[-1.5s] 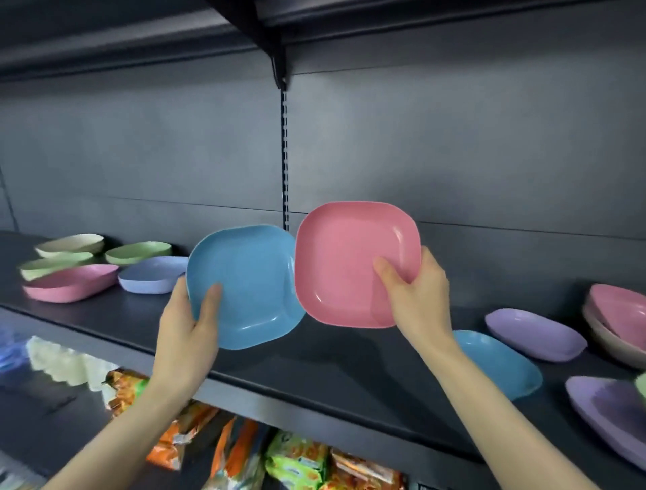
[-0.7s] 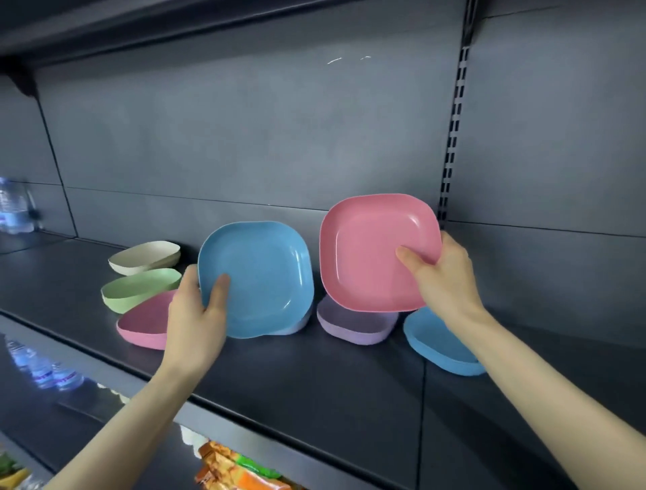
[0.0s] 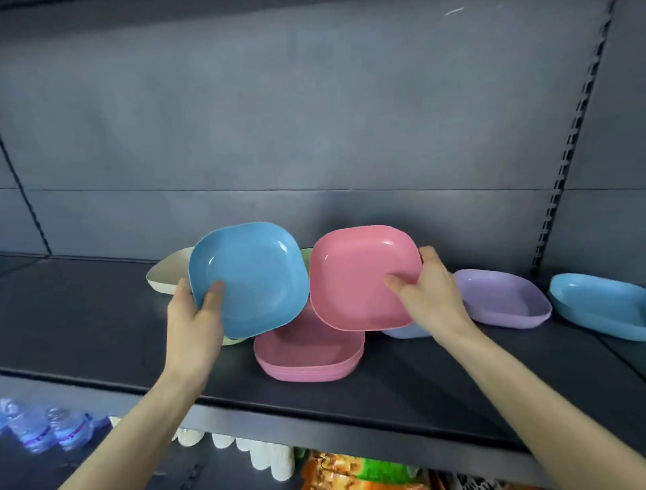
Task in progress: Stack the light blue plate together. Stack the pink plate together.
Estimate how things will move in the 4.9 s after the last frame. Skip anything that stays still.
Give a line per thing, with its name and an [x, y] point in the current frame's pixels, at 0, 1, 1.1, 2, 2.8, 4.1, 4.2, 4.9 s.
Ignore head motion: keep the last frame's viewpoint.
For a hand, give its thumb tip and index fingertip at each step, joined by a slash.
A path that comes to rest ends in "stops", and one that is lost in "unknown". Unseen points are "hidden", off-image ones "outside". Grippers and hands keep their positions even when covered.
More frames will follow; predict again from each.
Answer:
light blue square plate: [249, 279] [260, 292] [294, 290] outside [605, 288] [606, 303] stops
pink square plate: [365, 278] [329, 337] stops
left hand: [217, 277]/[222, 266] [226, 285]/[230, 275] [261, 280]/[266, 274] [609, 298]/[608, 274] [591, 292]/[573, 261] [628, 276]/[607, 263] outside outside
right hand: [389, 269]/[405, 254] [349, 278]/[357, 263] [355, 276]/[362, 254] outside [631, 276]/[630, 266] outside outside outside

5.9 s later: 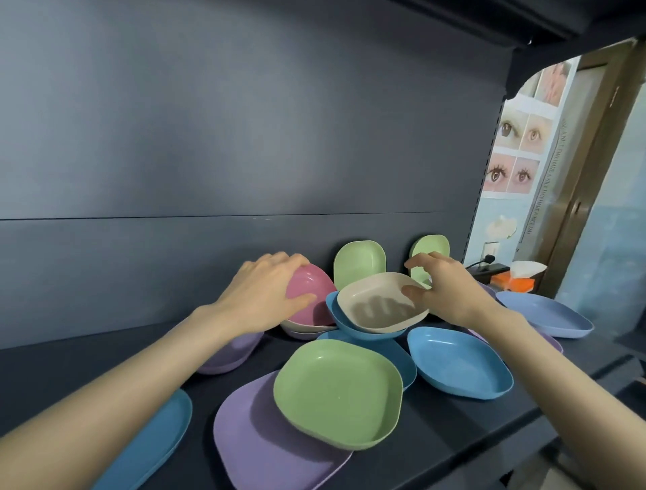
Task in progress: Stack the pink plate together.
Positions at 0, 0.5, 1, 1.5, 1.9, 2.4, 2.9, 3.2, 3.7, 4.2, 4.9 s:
pink square plate: [311, 293] [311, 293] [301, 294] [304, 275] [253, 242] hidden hidden hidden hidden hidden hidden
beige square plate: [382, 301] [382, 301] [374, 307] [373, 285] [336, 249] [58, 306] outside outside hidden hidden hidden
left hand: [318, 288]/[311, 254] [305, 292]/[266, 253] [288, 285]/[268, 272] [274, 248]/[273, 238] [186, 227]/[178, 222] unknown
right hand: [402, 283]/[404, 260] [386, 287]/[392, 264] [383, 293]/[382, 276] [387, 261]/[391, 259] [366, 229]/[371, 226] [110, 259]/[117, 264] unknown

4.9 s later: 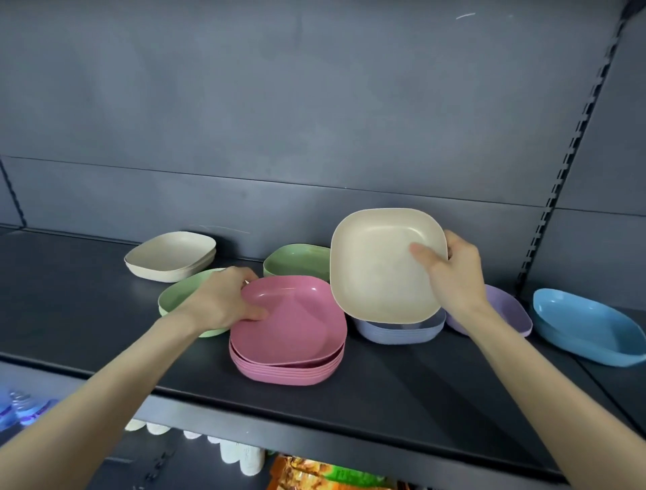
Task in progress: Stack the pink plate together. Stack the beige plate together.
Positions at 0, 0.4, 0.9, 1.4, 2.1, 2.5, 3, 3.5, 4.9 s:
beige square plate: [389, 266] [317, 235] [165, 212] [162, 240] [176, 254] stops
left hand: [268, 311]/[265, 291] [249, 238]/[256, 244] [152, 212]/[152, 202] [146, 243]/[151, 236] [212, 187]/[227, 161] [391, 234]/[422, 176] outside outside outside
right hand: [414, 243]/[414, 240] [347, 215]/[345, 212] [208, 205]/[215, 206] [203, 244]/[208, 234] [270, 197]/[287, 173] [531, 271]/[566, 223] outside outside outside

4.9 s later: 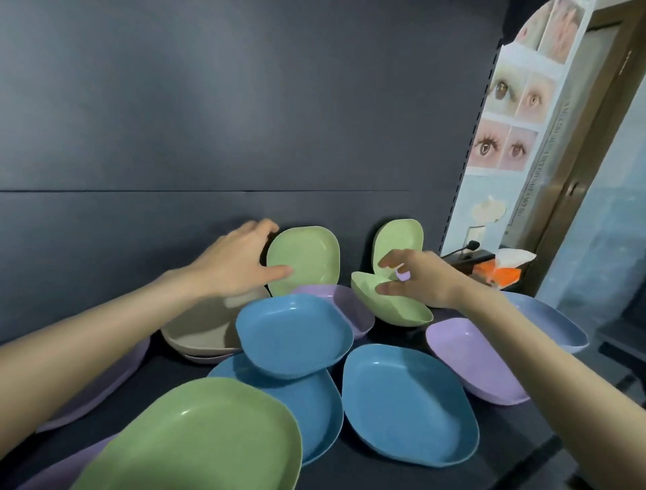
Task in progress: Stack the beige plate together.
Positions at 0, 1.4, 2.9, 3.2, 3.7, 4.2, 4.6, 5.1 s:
green square plate: [304, 260] [294, 217] hidden hidden hidden hidden hidden hidden
green square plate: [392, 302] [387, 241] hidden hidden hidden hidden hidden hidden
left hand: [294, 269]/[280, 229] [277, 199]/[257, 199] unknown
right hand: [373, 286]/[377, 264] [386, 209]/[386, 215] unknown

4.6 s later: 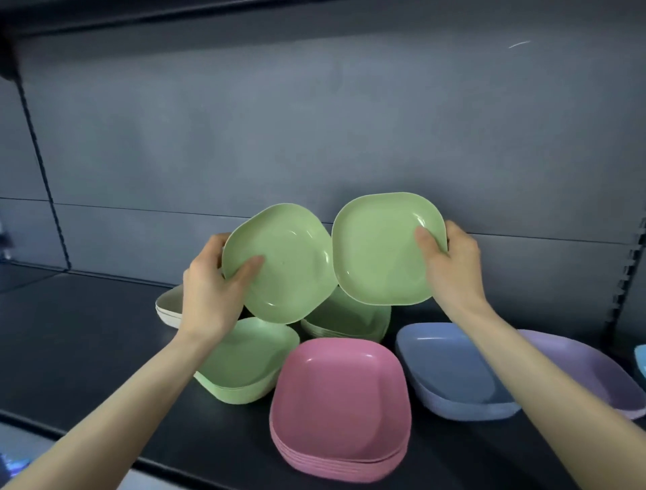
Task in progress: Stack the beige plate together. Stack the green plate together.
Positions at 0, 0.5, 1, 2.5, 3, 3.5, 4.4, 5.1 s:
green square plate: [280, 263] [244, 285] [245, 337] hidden hidden hidden hidden hidden
green square plate: [389, 249] [321, 260] [310, 291] [242, 345] [242, 352] stops
left hand: [262, 254]/[250, 243] [231, 271]/[216, 254] [232, 326]/[233, 295] [224, 341]/[230, 301] [220, 328]/[235, 311] [344, 259]/[356, 214] outside outside
right hand: [421, 226]/[423, 244] [353, 238]/[351, 244] [345, 268]/[348, 276] [276, 344]/[289, 325] [273, 333]/[290, 316] [428, 274]/[442, 237] outside unknown

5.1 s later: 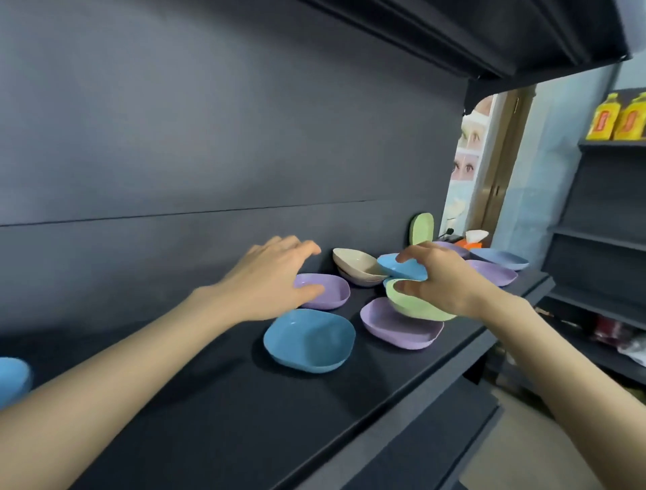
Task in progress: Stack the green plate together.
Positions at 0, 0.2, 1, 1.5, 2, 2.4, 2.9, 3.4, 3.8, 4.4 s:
beige square plate: [358, 265] [358, 265] [358, 265] [358, 265] [352, 249] [362, 229] [325, 262] outside outside hidden
light blue square plate: [401, 267] [401, 267] [401, 267] [405, 266] [401, 250] [413, 227] [386, 233] [221, 359] outside hidden
left hand: [326, 277]/[325, 239] [365, 284]/[355, 254] [376, 262]/[359, 248] [356, 259]/[329, 254] [336, 247]/[333, 248] [344, 234]/[338, 231] [299, 277]/[285, 276] outside unknown
right hand: [390, 280]/[393, 253] [422, 278]/[419, 255] [409, 259]/[407, 249] [405, 264]/[403, 253] [402, 243]/[400, 239] [416, 219]/[413, 214] [387, 220]/[394, 217] [243, 318]/[249, 308] [1, 327]/[13, 314] unknown

